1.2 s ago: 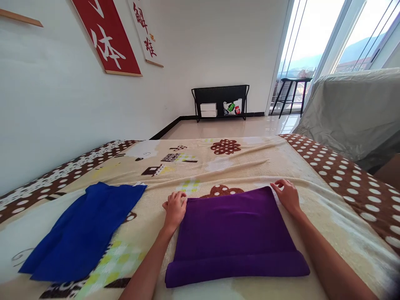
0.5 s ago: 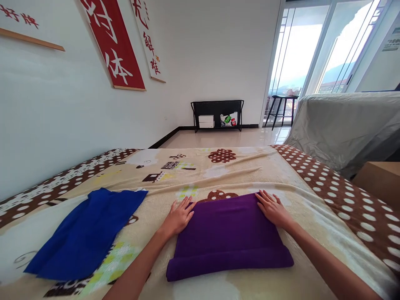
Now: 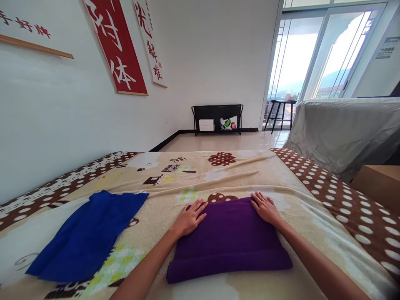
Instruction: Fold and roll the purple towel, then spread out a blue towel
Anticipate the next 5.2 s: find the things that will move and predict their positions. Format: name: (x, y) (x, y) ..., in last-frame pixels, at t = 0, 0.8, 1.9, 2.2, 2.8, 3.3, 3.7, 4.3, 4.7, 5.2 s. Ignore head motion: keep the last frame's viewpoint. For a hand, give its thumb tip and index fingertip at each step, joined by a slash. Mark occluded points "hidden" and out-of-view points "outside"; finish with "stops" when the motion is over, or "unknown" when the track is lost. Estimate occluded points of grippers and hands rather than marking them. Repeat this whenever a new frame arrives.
purple towel: (227, 239) (228, 237) (227, 263) (227, 255) (227, 254) (226, 252) (226, 254) (228, 253) (228, 253) (226, 261)
left hand: (206, 215)/(209, 204) (184, 221)/(188, 208) outside outside/(227, 271) (214, 293)/(220, 267) (220, 274)/(225, 251) (213, 258)/(218, 234) (179, 238)/(186, 223) outside/(193, 278) (181, 285)/(196, 270)
right hand: (251, 202)/(249, 194) (265, 216)/(260, 204) (289, 287)/(284, 292) (249, 294)/(231, 268) (239, 297)/(232, 269) (237, 276)/(230, 252) (234, 258)/(227, 236) (263, 224)/(260, 210) (284, 291)/(265, 270) (269, 275)/(255, 263)

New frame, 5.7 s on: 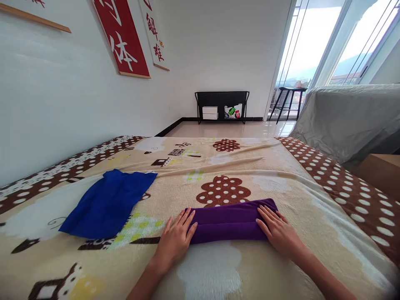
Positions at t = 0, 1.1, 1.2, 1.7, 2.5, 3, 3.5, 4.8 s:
purple towel: (230, 223) (230, 222) (230, 220) (229, 213) (229, 209) (230, 211) (232, 208) (252, 199)
left hand: (197, 225)/(198, 212) (183, 248)/(197, 230) (184, 240)/(196, 226) (220, 223)/(222, 206) (208, 217)/(213, 201) (201, 221)/(207, 205) (194, 218)/(201, 206) (245, 260)/(246, 237)
right hand: (257, 223)/(256, 209) (279, 241)/(265, 226) (274, 233)/(264, 224) (242, 221)/(236, 203) (256, 215)/(244, 201) (262, 217)/(256, 200) (264, 212)/(263, 204) (236, 160)/(275, 147)

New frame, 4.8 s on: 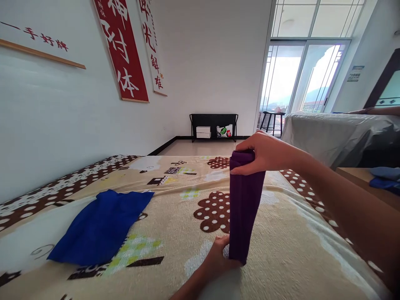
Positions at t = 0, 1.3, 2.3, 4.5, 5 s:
purple towel: (244, 207) (277, 176) (271, 178) stops
blue towel: (102, 227) (102, 227) (108, 217) (224, 193) (228, 219)
left hand: (243, 268)/(243, 247) (240, 265)/(238, 252) (117, 219)/(115, 222) (124, 196)/(125, 193) unknown
right hand: (230, 174)/(253, 165) (289, 186)/(298, 186) (303, 203)/(309, 191) unknown

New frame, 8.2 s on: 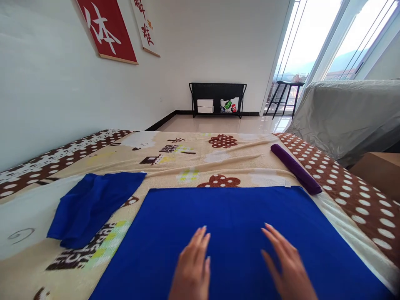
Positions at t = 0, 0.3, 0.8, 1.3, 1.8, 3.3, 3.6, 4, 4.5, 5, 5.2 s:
left hand: (196, 260)/(203, 236) (229, 254)/(234, 231) (234, 257)/(232, 233) (217, 263)/(216, 236) (149, 254)/(152, 227) unknown
right hand: (275, 254)/(274, 230) (236, 256)/(227, 234) (264, 255)/(263, 229) (345, 267)/(339, 238) (320, 238)/(320, 215) unknown

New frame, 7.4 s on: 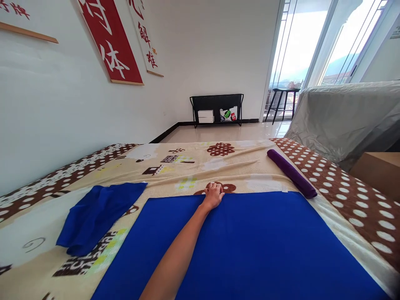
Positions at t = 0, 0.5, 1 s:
blue towel: (230, 246) (237, 241) (214, 235)
left hand: (225, 193)/(223, 188) (205, 163)/(206, 165) (140, 157)/(139, 147)

